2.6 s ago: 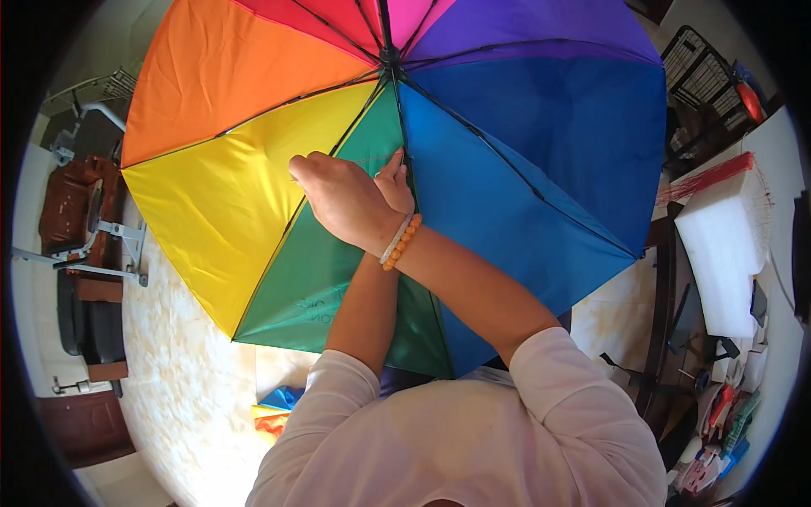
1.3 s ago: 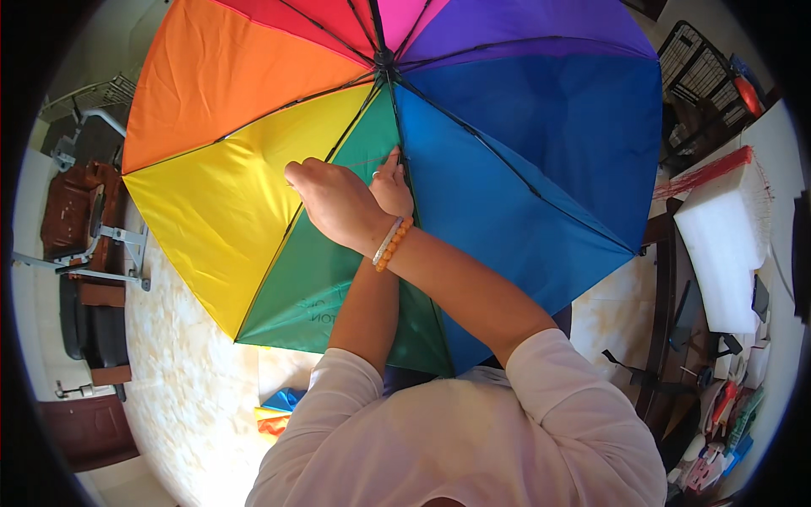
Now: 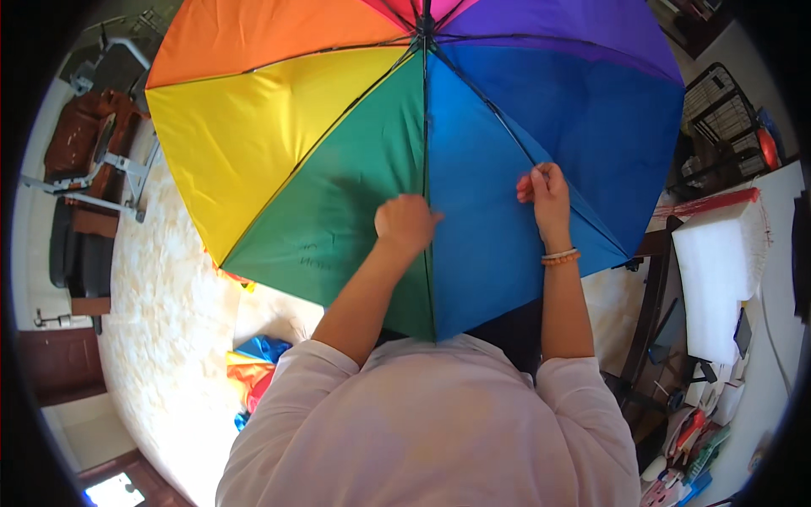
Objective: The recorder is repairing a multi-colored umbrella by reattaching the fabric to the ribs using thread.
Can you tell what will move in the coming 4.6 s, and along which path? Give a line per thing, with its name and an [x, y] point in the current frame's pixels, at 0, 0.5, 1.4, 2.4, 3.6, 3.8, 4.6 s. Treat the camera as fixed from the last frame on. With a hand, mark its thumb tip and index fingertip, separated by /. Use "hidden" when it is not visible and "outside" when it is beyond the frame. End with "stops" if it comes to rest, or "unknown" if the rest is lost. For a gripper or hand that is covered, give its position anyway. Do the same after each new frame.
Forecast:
rainbow umbrella: [426, 91] [430, 118] [431, 131] [430, 128] [429, 124] stops
small metal thread snips: hidden [414, 202] [403, 207] [397, 203] [404, 207] stops
needle with red thread: [532, 172] [469, 198] [434, 206] hidden [466, 190] [451, 189] [450, 206]
left hand: [422, 209]/[408, 204] [430, 211]/[425, 206] [424, 209]/[429, 208] [416, 203]/[418, 204] [429, 208]/[430, 208] stops
right hand: [530, 170]/[526, 170] [475, 198]/[475, 196] [441, 208]/[441, 207] unknown

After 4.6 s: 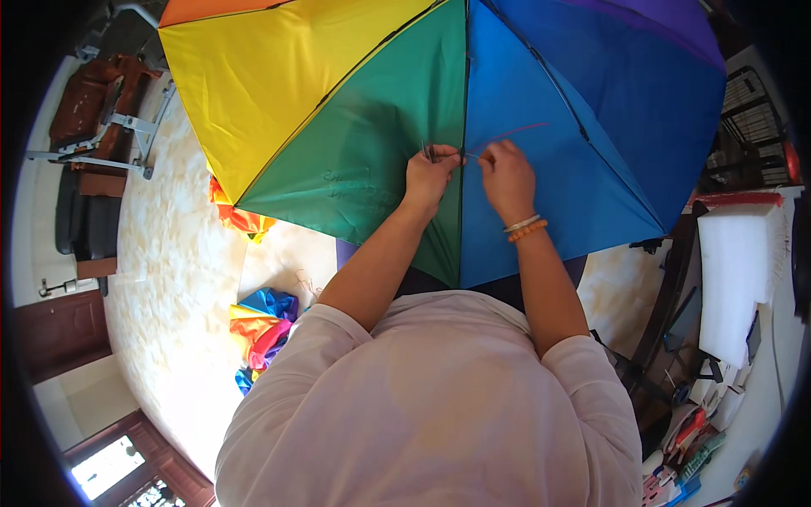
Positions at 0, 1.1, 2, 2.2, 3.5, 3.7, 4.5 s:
needle with red thread: [476, 156] [474, 147] [500, 138] [478, 147] [460, 171] [461, 170] [480, 153]
left hand: [456, 158]/[454, 153] [461, 161]/[458, 155] [457, 163]/[456, 159] [453, 162]/[454, 159] [451, 149]/[454, 152] [438, 148]/[442, 150] [457, 153]/[459, 158]
right hand: [482, 163]/[484, 160] [482, 146]/[483, 147] [506, 142]/[504, 137] [484, 151]/[481, 148] [462, 176]/[461, 185] [464, 175]/[460, 188] [488, 154]/[489, 156]

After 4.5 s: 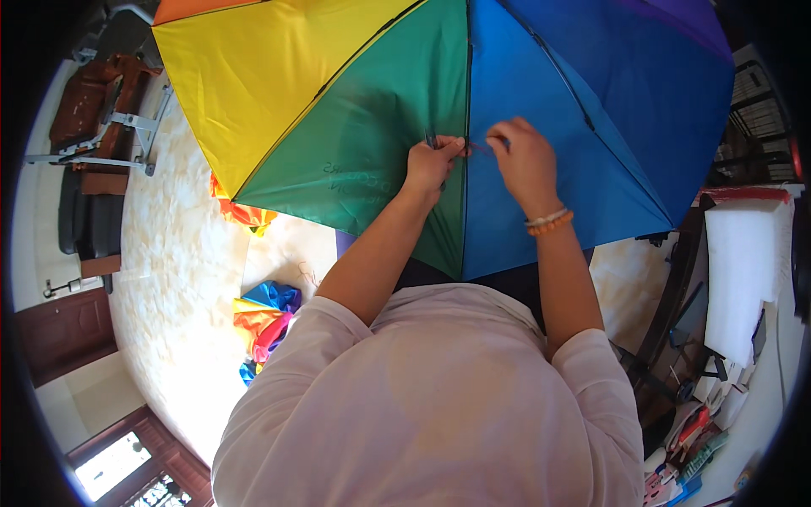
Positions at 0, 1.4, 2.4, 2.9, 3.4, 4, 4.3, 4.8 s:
small metal thread snips: [431, 139] [434, 143] [432, 143] [433, 139] [441, 137] [462, 145] [430, 119] [457, 134]
needle with red thread: [484, 142] [474, 143] [471, 150] [472, 148] [473, 119] [518, 120] [477, 151] [480, 131]
left hand: [461, 143]/[463, 148] [464, 151]/[463, 146] [462, 147]/[462, 145] [460, 143]/[463, 147] [459, 141]/[451, 142] [477, 147]/[467, 142] [458, 127]/[457, 131] [454, 141]/[453, 145]
right hand: [492, 144]/[494, 146] [484, 154]/[482, 147] [483, 156]/[479, 150] [480, 152]/[478, 149] [480, 120]/[480, 119] [529, 116]/[523, 114] [488, 159]/[485, 154] [491, 127]/[490, 128]

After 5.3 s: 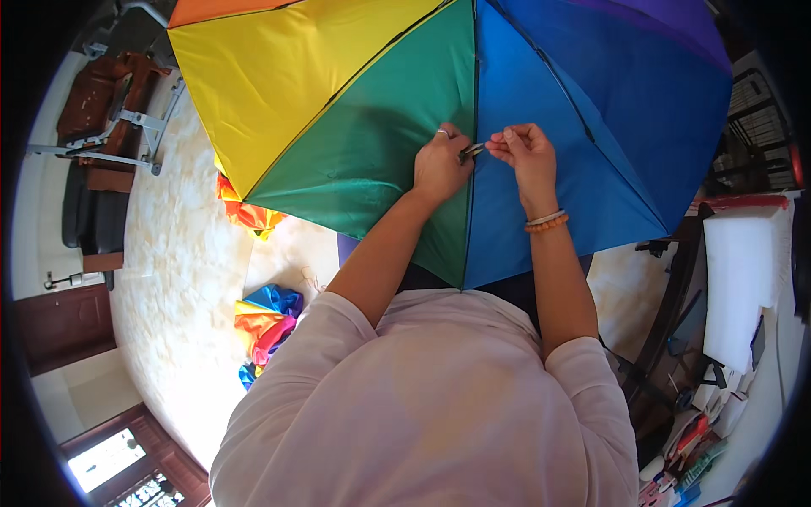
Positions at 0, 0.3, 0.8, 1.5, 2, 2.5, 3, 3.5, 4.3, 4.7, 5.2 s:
rainbow umbrella: [470, 63] [471, 62] [469, 62] [468, 64] [464, 56] [461, 52] [465, 29] [455, 13] [453, 30] stops
small metal thread snips: [470, 151] [459, 147] [427, 133] [449, 144] [451, 149] [454, 159] [405, 110] [354, 66] [452, 137] [421, 70] [425, 70]
needle with red thread: [494, 139] [520, 110] [465, 149] [479, 121] [455, 83] [432, 79] [505, 77] [548, 152] [515, 155] [475, 70] [458, 73]
left hand: [463, 155]/[463, 151] [469, 155]/[469, 147] [451, 139]/[454, 139] [456, 158]/[453, 157] [458, 157]/[456, 148] [448, 169]/[452, 149] [464, 127]/[456, 110] [341, 65]/[345, 48] [454, 144]/[441, 145] [437, 75]/[441, 79] [441, 76]/[449, 75]
right hand: [509, 128]/[507, 130] [534, 105]/[529, 103] [477, 162]/[473, 153] [486, 117]/[482, 119] [471, 81]/[460, 81] [435, 86]/[425, 85] [525, 78]/[510, 76] [555, 157]/[551, 165] [530, 162]/[522, 160] [486, 73]/[485, 74] [468, 81]/[468, 78]

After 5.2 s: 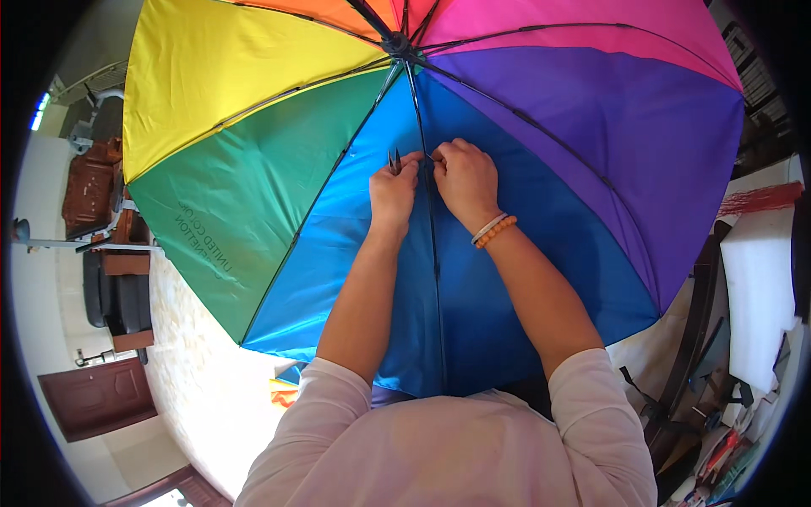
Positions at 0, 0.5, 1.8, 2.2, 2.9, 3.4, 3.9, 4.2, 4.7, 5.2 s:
needle with red thread: [431, 157] [432, 155] [452, 141] [452, 144] [434, 159] [455, 145] [468, 152] [442, 150] [436, 162] [441, 143]
left hand: [413, 166]/[422, 160] [410, 164]/[417, 157] [406, 154]/[413, 154] [401, 151]/[407, 151] [423, 157]/[424, 161] [432, 172]/[424, 170] [428, 174]/[419, 165] [415, 168]/[417, 162] [418, 168]/[424, 162] [411, 157]/[417, 159]
right hand: [443, 164]/[442, 160] [445, 162]/[443, 159] [467, 139]/[463, 124] [468, 140]/[464, 126] [448, 156]/[445, 153] [462, 147]/[460, 146] [481, 139]/[480, 138] [451, 160]/[451, 158] [447, 170]/[446, 166] [453, 150]/[444, 141]

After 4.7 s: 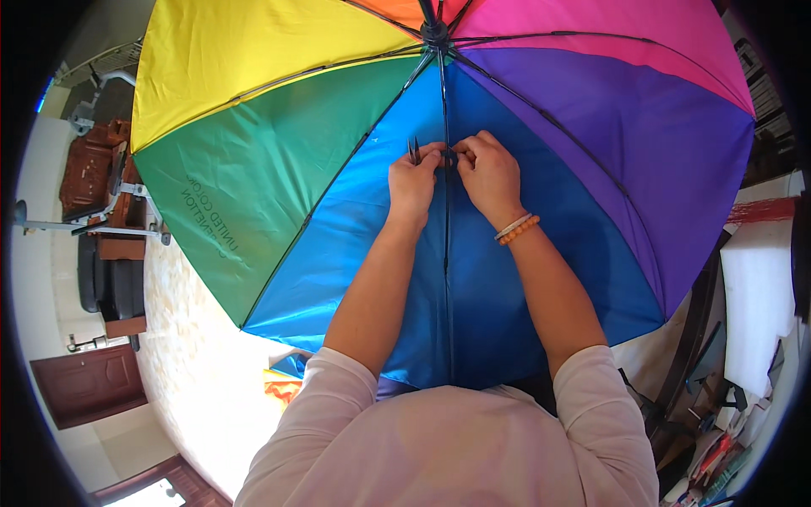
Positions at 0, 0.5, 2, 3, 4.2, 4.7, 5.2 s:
needle with red thread: [452, 151] [459, 132] [460, 138] [460, 151] [458, 153] stops
right hand: [463, 159]/[463, 155] [471, 139]/[463, 130] [474, 137]/[472, 143] [470, 159]/[465, 151] [469, 163]/[463, 154] [468, 165]/[461, 155] [463, 158]/[460, 153]

